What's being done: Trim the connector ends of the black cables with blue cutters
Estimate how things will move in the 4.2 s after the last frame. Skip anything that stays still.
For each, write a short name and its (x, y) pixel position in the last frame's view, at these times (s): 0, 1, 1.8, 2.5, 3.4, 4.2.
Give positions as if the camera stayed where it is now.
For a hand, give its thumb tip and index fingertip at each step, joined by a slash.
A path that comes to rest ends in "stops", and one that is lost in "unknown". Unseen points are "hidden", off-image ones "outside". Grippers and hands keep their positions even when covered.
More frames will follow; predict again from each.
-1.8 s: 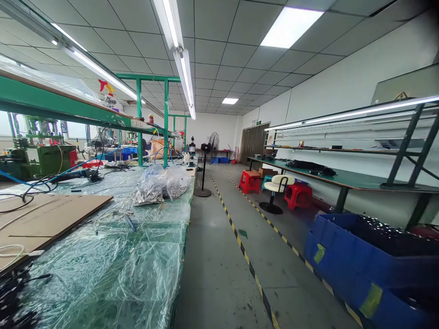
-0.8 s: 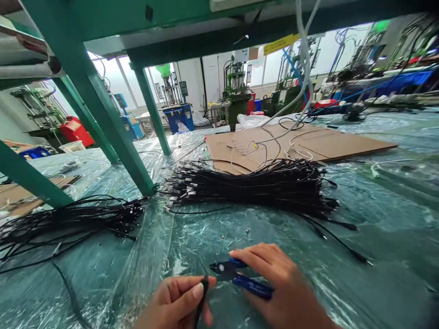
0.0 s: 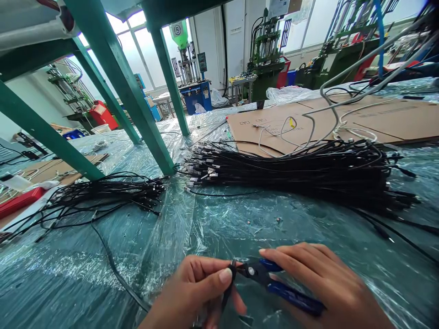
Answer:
left hand: (237, 266)/(246, 294) (237, 267)/(249, 277) (237, 270)/(252, 279) (238, 272)/(252, 284) (237, 269)/(251, 274) (238, 272)/(251, 276)

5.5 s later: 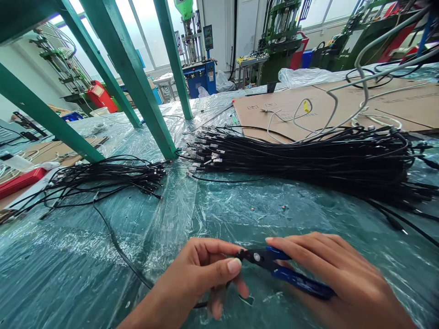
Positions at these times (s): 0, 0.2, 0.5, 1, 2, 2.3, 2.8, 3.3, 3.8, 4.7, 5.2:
black cable with connectors: (145, 282) (145, 282) (144, 285) (144, 285) (142, 289) (142, 289) (142, 288) (141, 289) (141, 290) stops
left hand: (245, 255)/(253, 262) (245, 255)/(249, 259) (245, 256)/(247, 258) (244, 256)/(246, 256) (247, 259)/(239, 255) (249, 259)/(238, 255) (248, 259)/(239, 255) (248, 260)/(237, 256) (250, 259)/(240, 255) (251, 262)/(234, 256) (249, 259)/(238, 255)

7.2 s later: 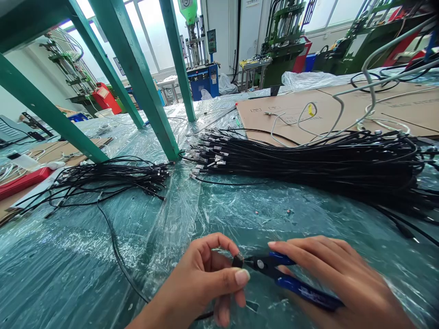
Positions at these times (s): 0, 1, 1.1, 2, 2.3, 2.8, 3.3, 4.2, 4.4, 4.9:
black cable with connectors: (143, 297) (144, 294) (145, 291) (147, 289) (147, 288) stops
left hand: (258, 267)/(238, 259) (255, 268)/(241, 260) (251, 261)/(244, 260) (252, 259)/(246, 260) (252, 260)/(245, 263) (247, 251)/(261, 265) (250, 257)/(261, 264) (243, 252)/(259, 253) (242, 251)/(259, 252) (246, 250)/(259, 250)

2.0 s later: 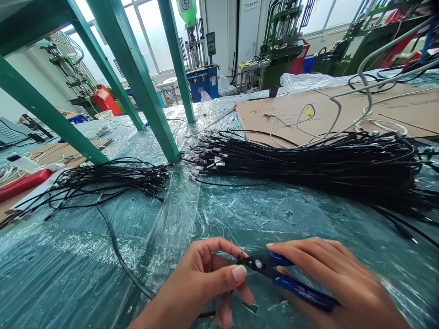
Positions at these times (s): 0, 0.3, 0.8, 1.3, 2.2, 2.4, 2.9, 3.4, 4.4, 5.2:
blue-handled cutters: (276, 272) (276, 271) (276, 269) (275, 271) (278, 267) (277, 269) (276, 269) (276, 270) (277, 270) (281, 264)
left hand: (251, 260)/(245, 262) (251, 261)/(244, 264) (246, 253)/(260, 267) (249, 258)/(260, 266) (242, 253)/(258, 254) (242, 252)/(258, 254) (245, 251)/(258, 251) (243, 252)/(258, 252) (244, 253)/(256, 249) (242, 250)/(251, 263)

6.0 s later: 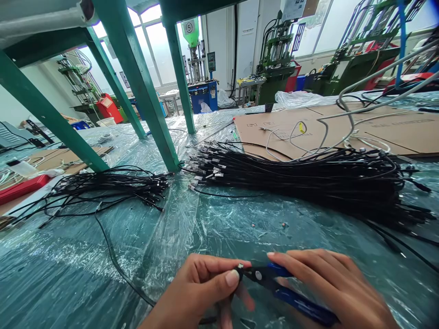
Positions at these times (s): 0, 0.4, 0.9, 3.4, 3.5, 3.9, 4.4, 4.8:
blue-handled cutters: (276, 281) (275, 283) (274, 283) hidden (318, 248) (320, 277) (306, 270) (288, 274)
black cable with connectors: (147, 300) (147, 300) (146, 301) (207, 244) (189, 263) (158, 265) (159, 300) (165, 299)
left hand: (244, 267)/(256, 272) (245, 266)/(258, 273) (246, 265)/(260, 268) (79, 245)/(92, 226) (91, 265)/(103, 245) (273, 280)/(275, 259) (256, 257)/(249, 258) (254, 257)/(250, 253)

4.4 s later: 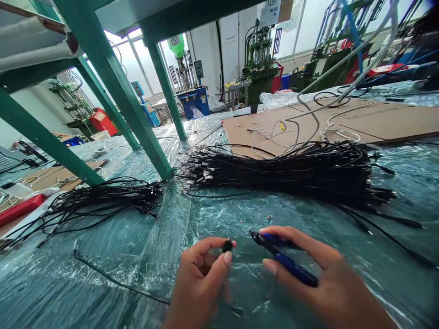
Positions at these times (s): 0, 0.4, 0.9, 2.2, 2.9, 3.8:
blue-handled cutters: (278, 253) (263, 259) stops
black cable with connectors: (151, 296) (155, 293) (158, 295) (159, 303) stops
right hand: (265, 259)/(261, 237) (274, 257)/(262, 242) (279, 255)/(264, 243) (276, 256)/(263, 244) (279, 255)/(264, 243) (275, 252)/(264, 241)

